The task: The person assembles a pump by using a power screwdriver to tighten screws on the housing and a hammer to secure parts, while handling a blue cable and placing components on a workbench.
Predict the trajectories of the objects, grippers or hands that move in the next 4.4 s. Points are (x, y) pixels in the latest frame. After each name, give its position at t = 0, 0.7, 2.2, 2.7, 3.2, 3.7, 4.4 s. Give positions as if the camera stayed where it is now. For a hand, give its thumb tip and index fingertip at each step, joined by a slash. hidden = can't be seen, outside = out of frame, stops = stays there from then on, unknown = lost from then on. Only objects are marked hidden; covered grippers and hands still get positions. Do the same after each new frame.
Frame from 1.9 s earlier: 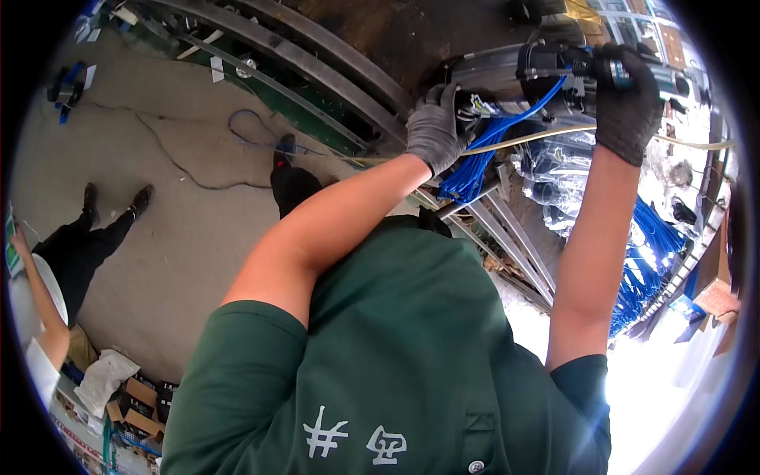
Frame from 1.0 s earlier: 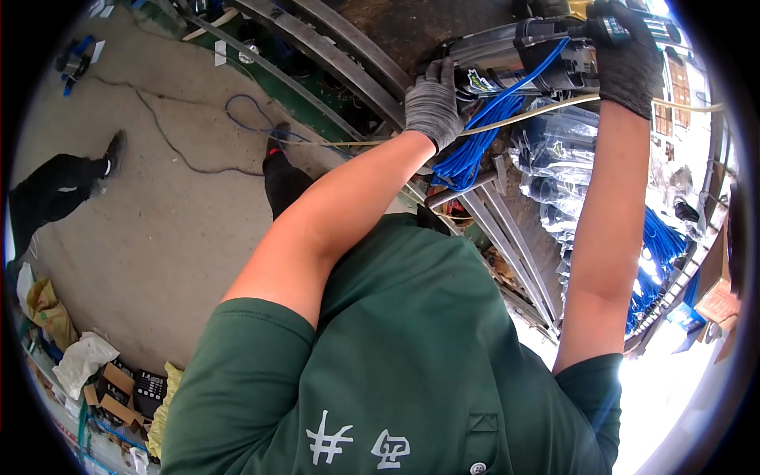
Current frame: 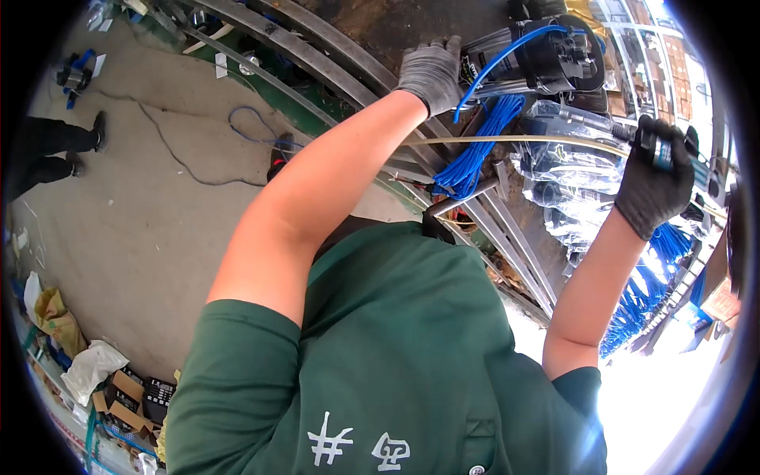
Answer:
steel and black submersible pump: (522, 62) (513, 56) (534, 75) (529, 75) (531, 76) (531, 72) (498, 61)
pneumatic screwdriver with hose: (660, 152) (629, 172) (631, 86) (629, 86) (629, 86) (629, 86) (643, 159)
left hand: (466, 90)/(455, 36) (493, 81)/(478, 27) (547, 118)/(571, 72) (539, 36)/(556, 52) (545, 101)/(559, 55) (555, 121)/(568, 64) (452, 73)/(458, 31)
right hand: (677, 148)/(673, 129) (643, 164)/(634, 151) (645, 69)/(641, 62) (644, 69)/(641, 61) (644, 70)/(643, 62) (646, 69)/(646, 62) (660, 153)/(661, 142)

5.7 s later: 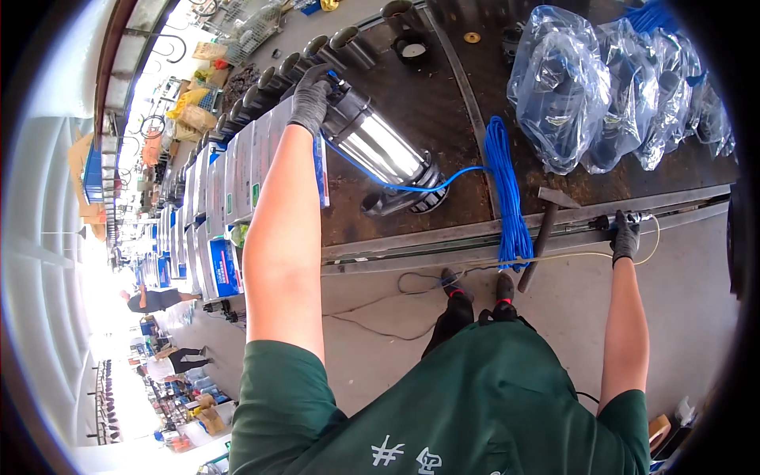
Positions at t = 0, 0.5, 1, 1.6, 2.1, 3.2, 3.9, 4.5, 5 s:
steel and black submersible pump: (378, 145) (379, 149) (384, 204) (376, 135) (389, 128) (339, 185) (370, 160) (410, 118) (406, 112)
left hand: (327, 90)/(334, 66) (337, 92)/(338, 77) (364, 180)/(361, 155) (325, 73)/(323, 71) (361, 60)/(362, 59) (316, 173)/(298, 159) (413, 184)/(357, 158) (418, 146)/(374, 122) (408, 145)/(371, 122)
right hand: (618, 209)/(625, 218) (622, 211)/(622, 216) (626, 240)/(621, 238) (600, 340)/(601, 329) (565, 338)/(560, 330) (320, 138)/(311, 129) (355, 115)/(340, 93) (413, 36)/(404, 15) (412, 40)/(413, 31)

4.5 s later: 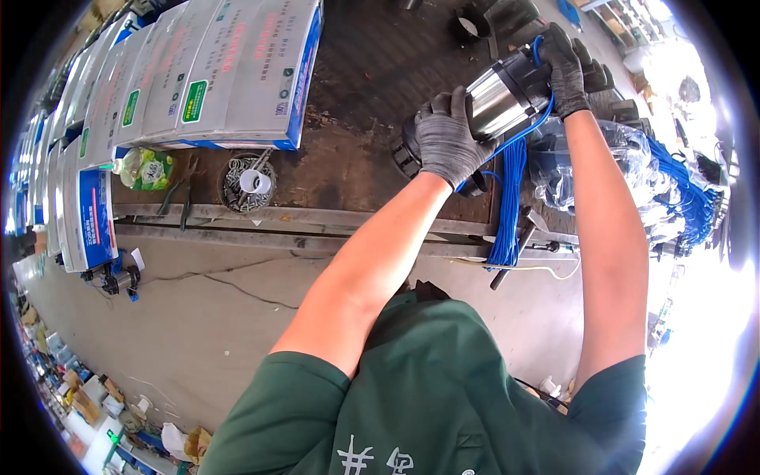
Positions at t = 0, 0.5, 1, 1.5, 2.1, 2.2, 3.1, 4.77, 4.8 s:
steel and black submersible pump: (489, 107) (485, 97) (484, 97) (476, 120) (476, 179) (492, 171) (467, 154) (499, 166) (499, 166)
pneumatic screwdriver with hose: (556, 247) (556, 247) (556, 247) (556, 247) (556, 247) (556, 247) (554, 246) (609, 100) (608, 98)
left hand: (490, 142)/(459, 88) (481, 135)/(451, 84) (476, 138)/(446, 84) (457, 157)/(431, 103) (415, 177)/(407, 156) (423, 181)/(418, 160) (452, 231)/(457, 219) (488, 235)/(484, 230) (488, 235)/(484, 230)
right hand: (542, 47)/(547, 26) (534, 47)/(534, 39) (527, 41)/(535, 29) (515, 87)/(534, 38) (519, 153)/(518, 134) (535, 124)/(533, 114) (552, 236)/(551, 240) (568, 88)/(584, 66) (566, 85)/(582, 66)

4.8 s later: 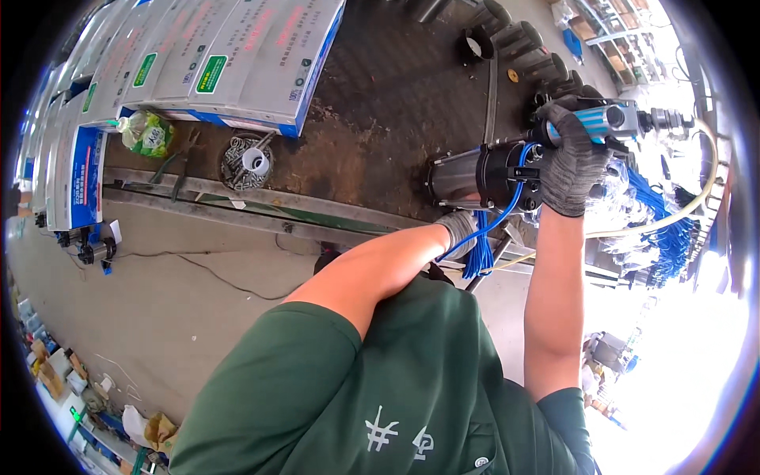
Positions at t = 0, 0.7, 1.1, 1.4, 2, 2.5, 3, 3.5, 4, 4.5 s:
pneumatic screwdriver with hose: (590, 123) (586, 129) (585, 128) (593, 145) (586, 275) (541, 269) stops
thin blue power lead with connector: hidden hidden hidden hidden hidden hidden hidden hidden (349, 289) (407, 262)
left hand: (467, 242)/(463, 236) (465, 243)/(463, 236) (465, 243)/(463, 236) (465, 245)/(463, 237) (470, 242)/(470, 232) (441, 231)/(447, 220) (423, 276)/(420, 266) (399, 283)/(395, 275) (293, 339)/(289, 336) (434, 287)/(434, 271)
right hand: (555, 109)/(572, 95) (557, 117)/(568, 96) (557, 115)/(561, 104) (573, 129)/(576, 117) (590, 267)/(583, 267) (533, 254)/(530, 258) (497, 270)/(500, 266) (467, 306)/(467, 295) (466, 251)/(478, 230) (484, 263)/(481, 235)

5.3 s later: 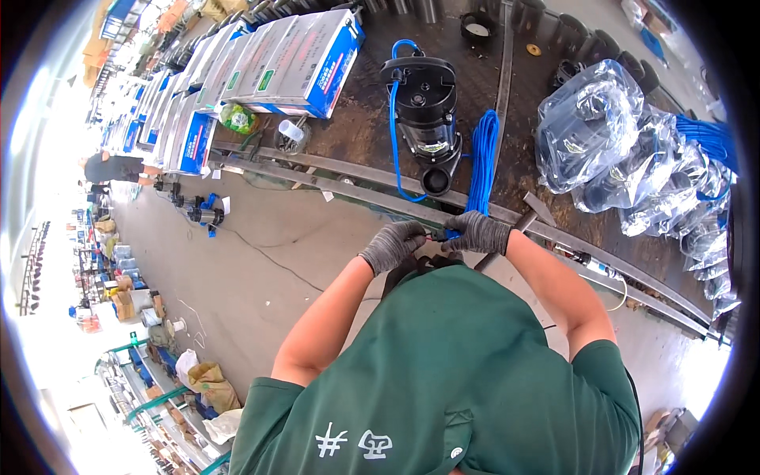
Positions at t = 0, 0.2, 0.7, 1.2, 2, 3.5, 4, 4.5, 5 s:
thin blue power lead with connector: (427, 236) (432, 232) (433, 228) (427, 227) (438, 227) (450, 222) (452, 222) (446, 226) (443, 225)
left hand: (422, 240)/(422, 234) (428, 236)/(430, 228) (428, 234)/(429, 225) (422, 235)/(425, 222) (437, 235)/(437, 227) (444, 222)/(447, 212) (447, 222)/(448, 212) (440, 223)/(442, 213) (435, 222)/(437, 213)
right hand: (447, 250)/(445, 233) (442, 246)/(446, 229) (448, 239)/(450, 216) (463, 230)/(457, 212) (455, 232)/(452, 219) (468, 231)/(465, 212) (472, 232)/(469, 218) (465, 234)/(462, 217) (464, 231)/(462, 214)

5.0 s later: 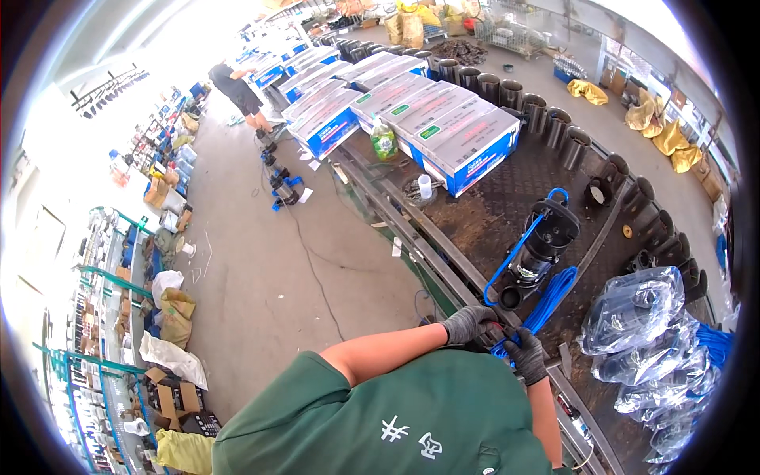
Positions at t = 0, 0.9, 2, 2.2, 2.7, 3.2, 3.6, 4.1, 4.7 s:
steel and black submersible pump: (540, 247) (540, 247) (540, 247) (540, 247) (540, 247) (535, 253) (556, 256) (548, 235) (548, 235)
pneumatic screwdriver with hose: (579, 424) (579, 424) (579, 424) (579, 424) (579, 424) (581, 424) (586, 439) (586, 379) (598, 296)
coiled blue cable: (546, 305) (533, 323) stops
thin blue power lead with connector: (492, 332) (370, 189) (393, 119) (409, 113) (434, 118) stops
left hand: (491, 326)/(495, 321) (379, 180)/(384, 173) (440, 26)/(441, 22) (438, 30)/(435, 20) (561, 229)/(582, 204) (562, 228)/(564, 222) (588, 319)/(606, 312) (573, 380)/(584, 378) (585, 315)/(595, 304)
right hand: (505, 346)/(511, 332) (535, 346)/(541, 337) (529, 363)/(537, 361) (528, 349)/(536, 345) (559, 414)/(556, 417) (578, 410)/(572, 424) (582, 429)/(585, 422) (551, 366)/(575, 351) (562, 308)/(582, 297)

